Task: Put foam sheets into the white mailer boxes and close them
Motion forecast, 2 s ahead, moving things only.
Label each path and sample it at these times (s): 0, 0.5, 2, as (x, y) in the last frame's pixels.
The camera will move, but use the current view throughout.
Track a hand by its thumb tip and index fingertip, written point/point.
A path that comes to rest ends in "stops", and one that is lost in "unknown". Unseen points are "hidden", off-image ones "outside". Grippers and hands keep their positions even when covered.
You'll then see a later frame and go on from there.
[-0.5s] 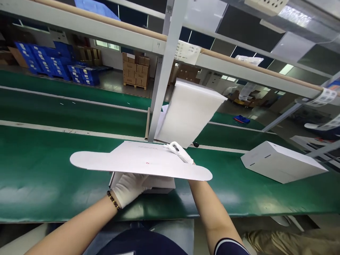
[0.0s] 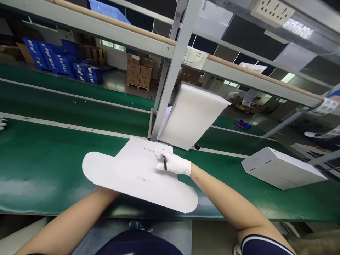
white mailer box: (142, 172) (143, 171) (147, 154)
black marker pen: (165, 162) (157, 170) (170, 174)
right hand: (156, 169)/(158, 159) (148, 183)/(148, 159) (162, 170)/(170, 169)

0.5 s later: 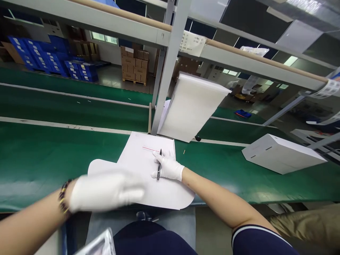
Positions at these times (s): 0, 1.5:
white mailer box: (146, 166) (148, 150)
black marker pen: (159, 165) (172, 168)
right hand: (151, 177)/(150, 155) (164, 165)/(172, 164)

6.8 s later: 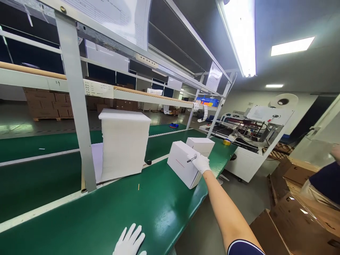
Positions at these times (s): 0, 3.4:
black marker pen: (192, 159) (208, 150)
right hand: (189, 156)/(193, 158) (200, 149)/(206, 149)

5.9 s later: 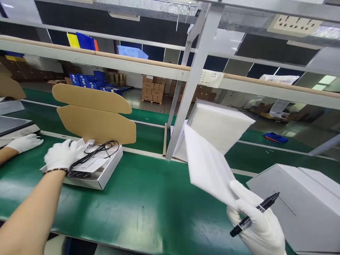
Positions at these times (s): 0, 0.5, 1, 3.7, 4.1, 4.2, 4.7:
white mailer box: (88, 163) (117, 168) (153, 194) (152, 201) (151, 201) (155, 203) (163, 178)
white foam sheet: hidden (158, 171) (154, 183) hidden hidden hidden hidden
black marker pen: hidden (182, 207) (172, 194) (183, 196) (178, 208) (175, 201) (180, 190)
left hand: (76, 140)/(68, 141) (101, 167)/(103, 163) (149, 178)/(144, 165) (158, 206)/(157, 196) unknown

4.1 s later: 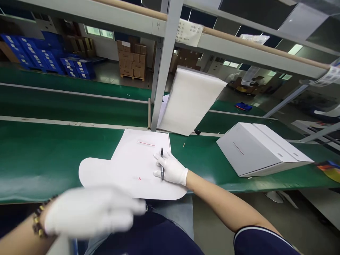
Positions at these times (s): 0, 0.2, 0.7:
white mailer box: (139, 163) (143, 163) (149, 146)
black marker pen: (162, 164) (160, 160) (164, 152)
right hand: (154, 173)/(152, 155) (152, 176)/(153, 151) (161, 162)/(159, 151)

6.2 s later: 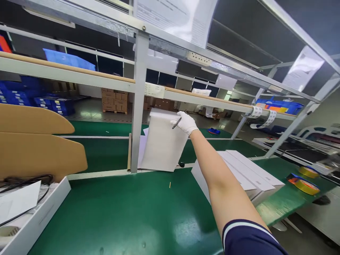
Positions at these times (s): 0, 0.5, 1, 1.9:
white mailer box: hidden (42, 213) (131, 218) (142, 218)
white foam sheet: (166, 113) (168, 108) (128, 211) (141, 209)
black marker pen: (176, 123) (179, 126) (146, 243) (153, 202)
right hand: (172, 122)/(177, 115) (178, 116)/(179, 119) (149, 234)/(136, 219) (145, 207)/(151, 184)

